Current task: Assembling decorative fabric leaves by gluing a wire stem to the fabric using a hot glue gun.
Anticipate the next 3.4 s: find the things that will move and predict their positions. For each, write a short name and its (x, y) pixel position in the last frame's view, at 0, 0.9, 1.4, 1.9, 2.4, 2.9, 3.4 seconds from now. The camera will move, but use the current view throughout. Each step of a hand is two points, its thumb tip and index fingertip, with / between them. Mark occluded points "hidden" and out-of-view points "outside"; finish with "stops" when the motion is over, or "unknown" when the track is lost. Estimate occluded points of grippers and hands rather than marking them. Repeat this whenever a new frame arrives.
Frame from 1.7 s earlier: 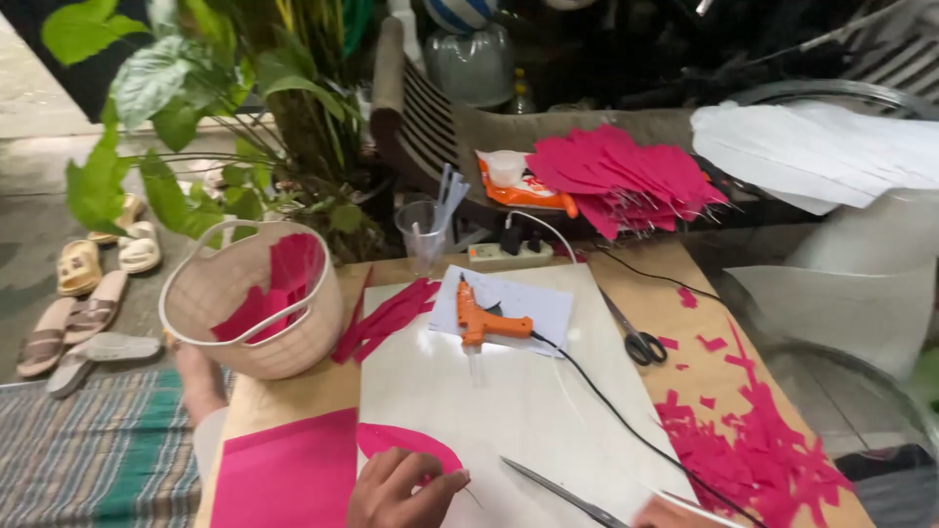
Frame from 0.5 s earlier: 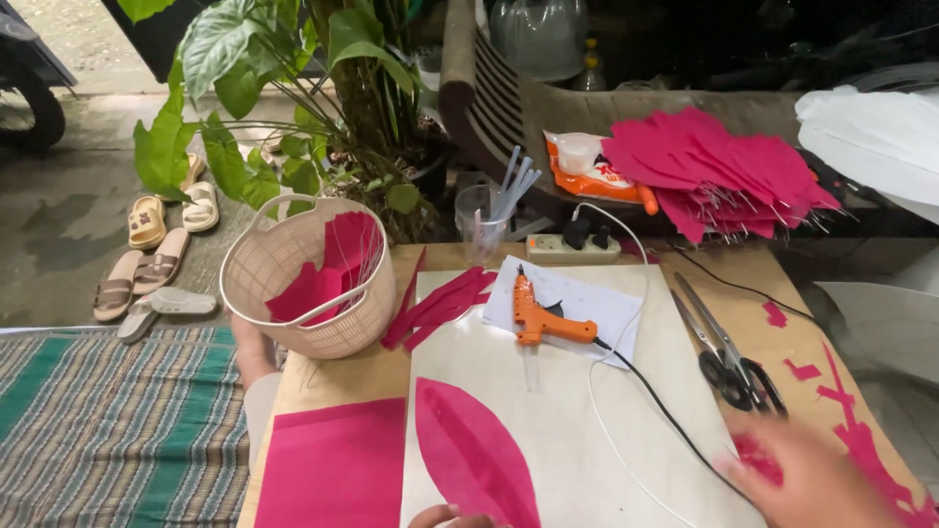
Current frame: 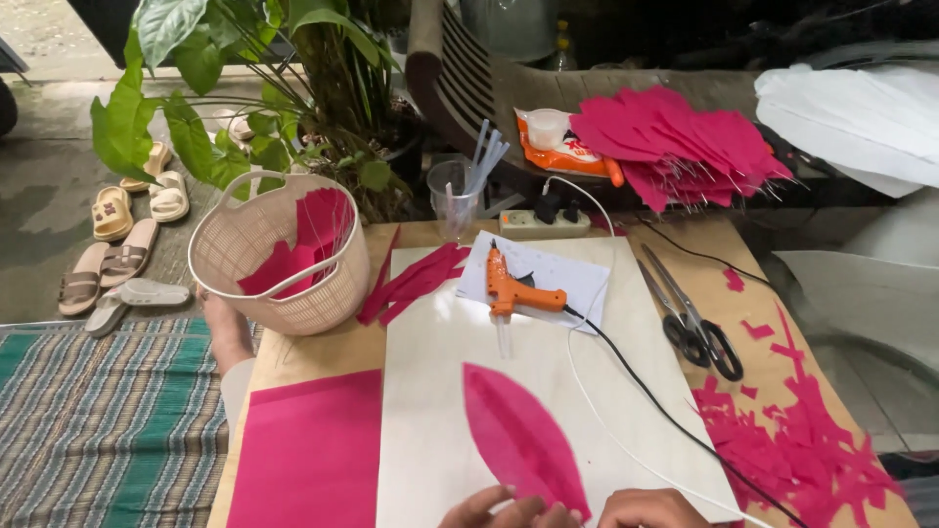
pink fabric leaf with glued center strip: (524, 440) (525, 488) (530, 487) (532, 495) (576, 463) (603, 447) (603, 447)
left hand: (557, 514)/(573, 511) outside outside/(545, 520) (535, 524)/(546, 513) outside/(527, 505) outside/(510, 519) (492, 525)/(483, 511)

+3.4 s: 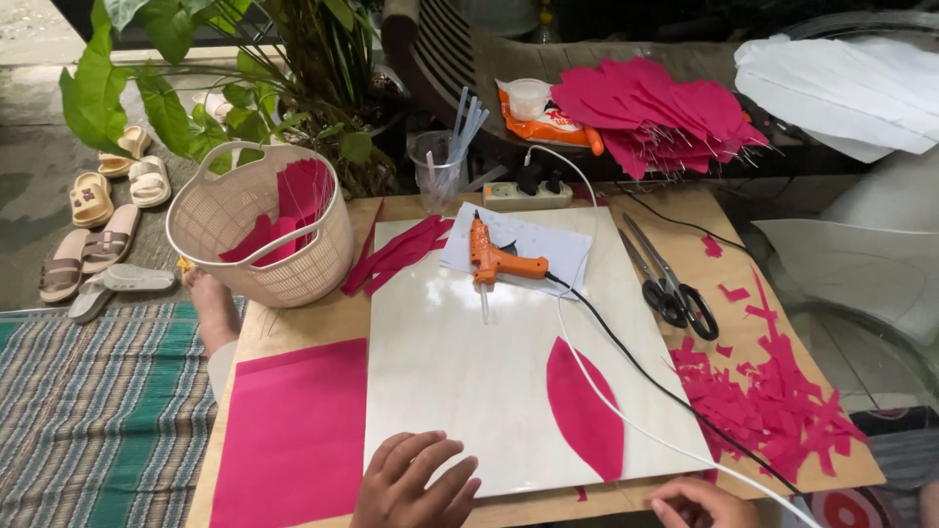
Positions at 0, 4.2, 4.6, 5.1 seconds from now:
plain pink fabric leaf: hidden (482, 394) (522, 391) (533, 404)
left hand: (477, 481)/(468, 468) (428, 412)/(434, 393) (501, 466)/(494, 420) (551, 469)/(536, 424)
right hand: (655, 506)/(651, 506) (625, 478)/(631, 478) (571, 482)/(564, 441) (573, 419)/(569, 409)

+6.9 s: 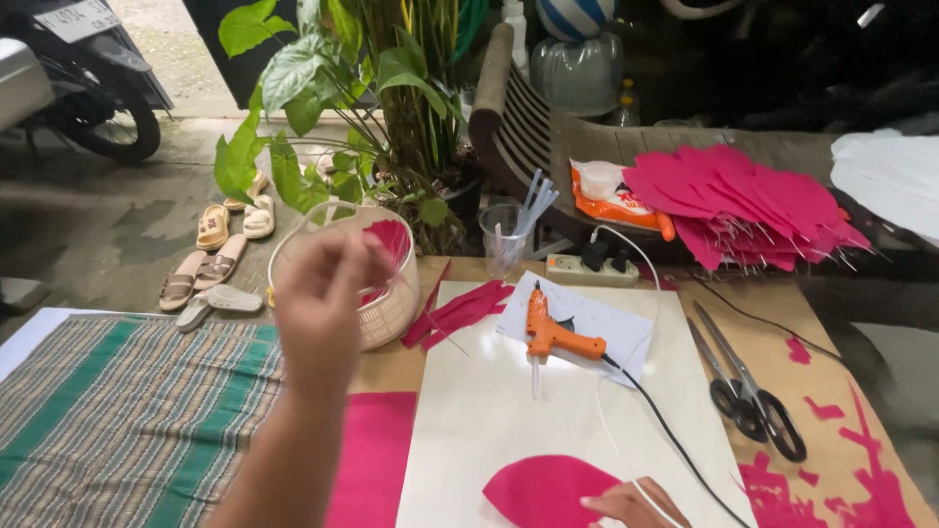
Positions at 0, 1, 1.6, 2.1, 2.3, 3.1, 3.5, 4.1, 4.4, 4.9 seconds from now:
thin wire stem: (433, 323) (566, 478) (563, 483) (546, 485) (540, 486) (531, 482) (535, 483) (525, 481) (536, 484) (566, 523)
left hand: (365, 250)/(375, 246) (541, 466)/(550, 469) (534, 468)/(544, 472) (519, 464)/(528, 468) (510, 458)/(520, 461) (497, 452)/(508, 455) (496, 458)/(505, 458) (487, 441)/(500, 445) (504, 457)/(515, 463) (537, 480)/(546, 486)
right hand: (593, 525)/(588, 498) (603, 511)/(587, 501) (593, 517)/(577, 499) outside/(558, 517) outside/(561, 527) outside outside outside outside outside

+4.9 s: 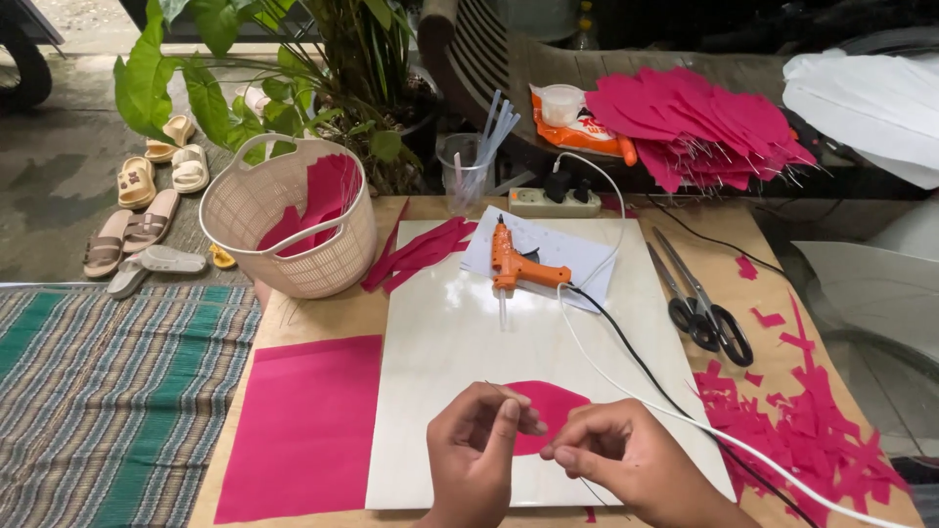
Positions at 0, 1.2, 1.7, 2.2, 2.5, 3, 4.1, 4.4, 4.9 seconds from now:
plain pink fabric leaf: (534, 412) (534, 412) (534, 412) (534, 412) (534, 412) (534, 412) (520, 401) (514, 393) (508, 384)
thin wire stem: (546, 444) (520, 425) (518, 430) (520, 449) (523, 456) (544, 402) (530, 412) (523, 404) (519, 399)
left hand: (517, 408)/(526, 412) (476, 395)/(486, 396) (462, 392)/(474, 393) (455, 408)/(467, 407) (454, 409)/(464, 413) (472, 387)/(469, 369) (505, 426)/(507, 393) (495, 410)/(499, 386) (529, 415)/(492, 379)
right hand: (556, 459)/(554, 471) (568, 480)/(565, 487) (590, 474)/(581, 468) (589, 491)/(585, 493) (600, 497)/(596, 500) (618, 455)/(607, 459) (595, 463)/(587, 456) (581, 457)/(576, 454) (574, 454)/(567, 449)

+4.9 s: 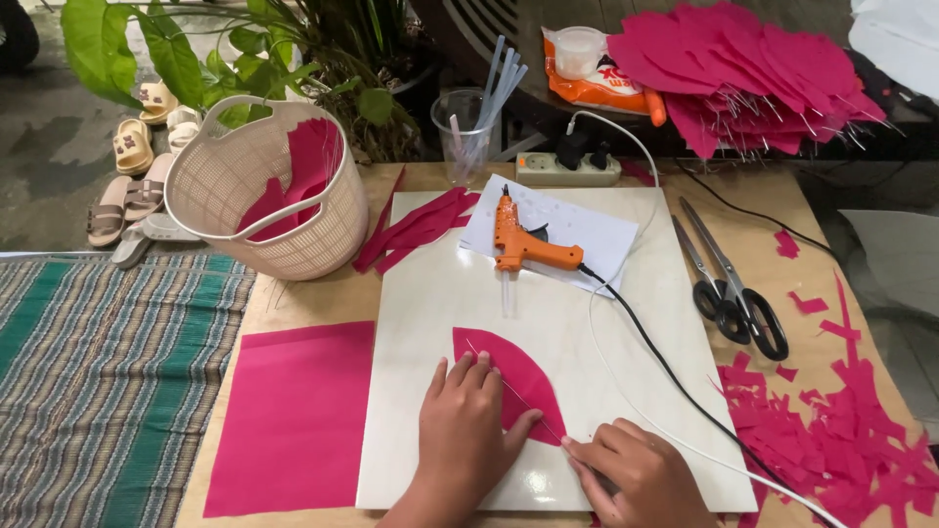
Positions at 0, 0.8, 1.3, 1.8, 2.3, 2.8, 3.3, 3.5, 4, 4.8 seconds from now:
orange hot glue gun: (521, 243) (521, 243) (517, 238) (546, 222) (583, 286) (537, 340) (530, 347) stops
right hand: (580, 461)/(573, 455) (565, 299)/(558, 244) (558, 271)/(548, 231) (573, 257)/(577, 219) (584, 313)/(568, 308) (547, 361)/(558, 387) (539, 366)/(555, 385) (542, 368)/(551, 378) stops

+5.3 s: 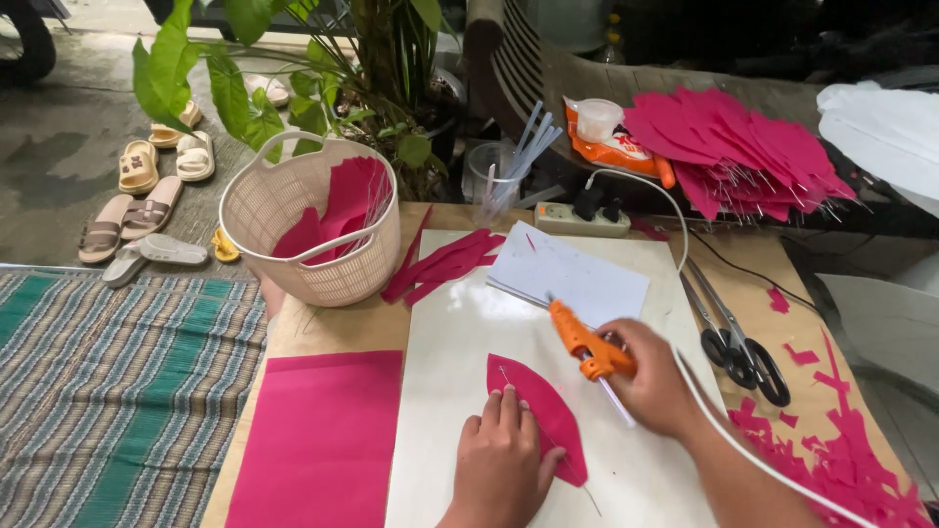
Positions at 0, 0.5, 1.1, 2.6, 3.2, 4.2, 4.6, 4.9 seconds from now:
orange hot glue gun: (588, 345) (616, 288) (638, 292) (619, 268) (640, 234) (556, 242) (585, 260) (585, 260)
narrow pink fabric strip: hidden hidden hidden hidden hidden hidden (466, 285) (591, 259)
right hand: (590, 368)/(595, 341) (633, 302)/(664, 242) (700, 239)/(695, 228) (639, 295)/(644, 278) (628, 301)/(664, 250) (560, 274)/(542, 246) (504, 281)/(494, 270) (587, 259)/(588, 246)

